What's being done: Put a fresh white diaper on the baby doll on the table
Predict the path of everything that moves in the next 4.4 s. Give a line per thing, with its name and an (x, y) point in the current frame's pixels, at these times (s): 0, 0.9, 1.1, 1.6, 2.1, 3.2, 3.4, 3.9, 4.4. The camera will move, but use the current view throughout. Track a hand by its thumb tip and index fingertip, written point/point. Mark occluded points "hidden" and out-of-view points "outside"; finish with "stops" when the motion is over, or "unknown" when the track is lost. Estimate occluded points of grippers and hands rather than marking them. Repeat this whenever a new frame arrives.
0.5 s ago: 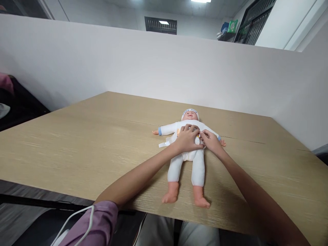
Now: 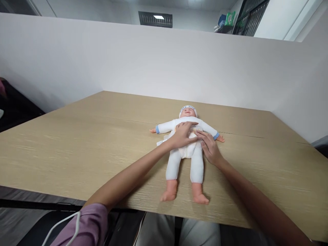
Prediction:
left hand: (199, 136)/(198, 125) (165, 140)/(158, 143) (165, 130)/(158, 137) (179, 126)/(178, 129) (176, 129)/(174, 129) (183, 155)/(179, 156) (182, 155)/(181, 154) (182, 154)/(178, 156) (182, 155)/(178, 154)
right hand: (201, 142)/(194, 133) (177, 134)/(182, 135) (175, 135)/(182, 135) (179, 128)/(184, 134) (186, 128)/(187, 124) (191, 162)/(190, 158) (190, 163)/(189, 157) (190, 162)/(189, 156) (189, 160)/(189, 158)

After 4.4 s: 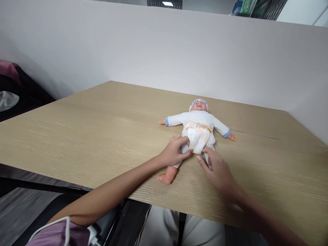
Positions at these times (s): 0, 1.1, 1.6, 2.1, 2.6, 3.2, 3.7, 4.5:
baby doll in white outfit: (198, 127) (198, 127) (198, 127) (198, 127) (198, 127) (198, 127) (198, 129) outside
left hand: (193, 151)/(188, 149) (192, 146)/(187, 147) (192, 147)/(188, 147) (191, 141)/(186, 145) (188, 140)/(185, 126) (180, 128)/(185, 117) (182, 125)/(176, 123) outside
right hand: (199, 157)/(199, 154) (200, 152)/(203, 150) (203, 150)/(204, 153) (202, 147)/(206, 151) (211, 142)/(212, 135) (215, 143)/(212, 127) (215, 133)/(217, 127) outside

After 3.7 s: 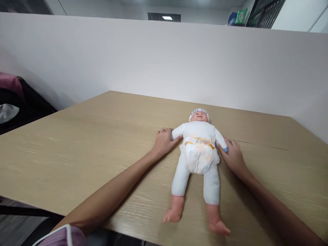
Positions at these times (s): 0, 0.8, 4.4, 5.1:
baby doll in white outfit: (199, 141) outside outside outside
left hand: (182, 138)/(176, 134) outside unknown
right hand: (218, 146)/(220, 138) outside outside outside

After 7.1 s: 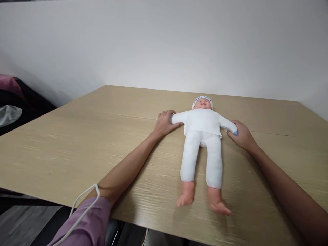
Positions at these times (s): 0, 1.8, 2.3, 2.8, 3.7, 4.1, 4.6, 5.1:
baby doll in white outfit: (203, 128) (204, 120) stops
white diaper with orange print: hidden outside outside outside outside outside (202, 237) (203, 240)
left hand: (182, 124)/(175, 115) outside outside outside unknown
right hand: (228, 131)/(228, 125) outside outside/(228, 235) outside outside/(272, 245) (201, 245)/(188, 218) (196, 228)/(188, 200) (198, 228)/(188, 200)

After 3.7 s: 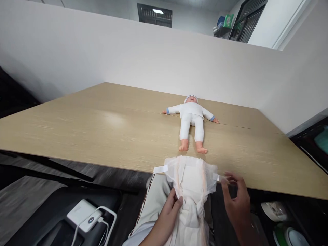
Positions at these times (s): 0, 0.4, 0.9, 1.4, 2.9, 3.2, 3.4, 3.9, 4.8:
white diaper with orange print: (190, 198) (190, 195) (188, 181) (188, 183) hidden (188, 137) stops
right hand: (224, 180)/(225, 176) (187, 180)/(180, 166) (184, 175)/(180, 160) (185, 175)/(180, 160) unknown

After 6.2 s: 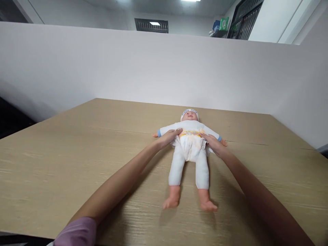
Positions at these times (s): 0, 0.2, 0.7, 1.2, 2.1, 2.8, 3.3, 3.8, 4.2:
white diaper with orange print: (191, 146) (191, 147) (191, 151) stops
left hand: (185, 129)/(184, 138) (183, 130)/(182, 134) (204, 138)/(200, 133) (204, 144)/(202, 134) (173, 142)/(171, 142) (170, 140)/(166, 144) (170, 138)/(167, 136) (171, 135)/(169, 133) (182, 133)/(181, 130)
right hand: (198, 134)/(197, 137) (204, 138)/(206, 141) (215, 153)/(221, 154) (212, 133)/(215, 140) (195, 147)/(191, 135) (182, 139)/(181, 131) (179, 140)/(178, 134) (177, 145)/(177, 149) (180, 139)/(186, 140)

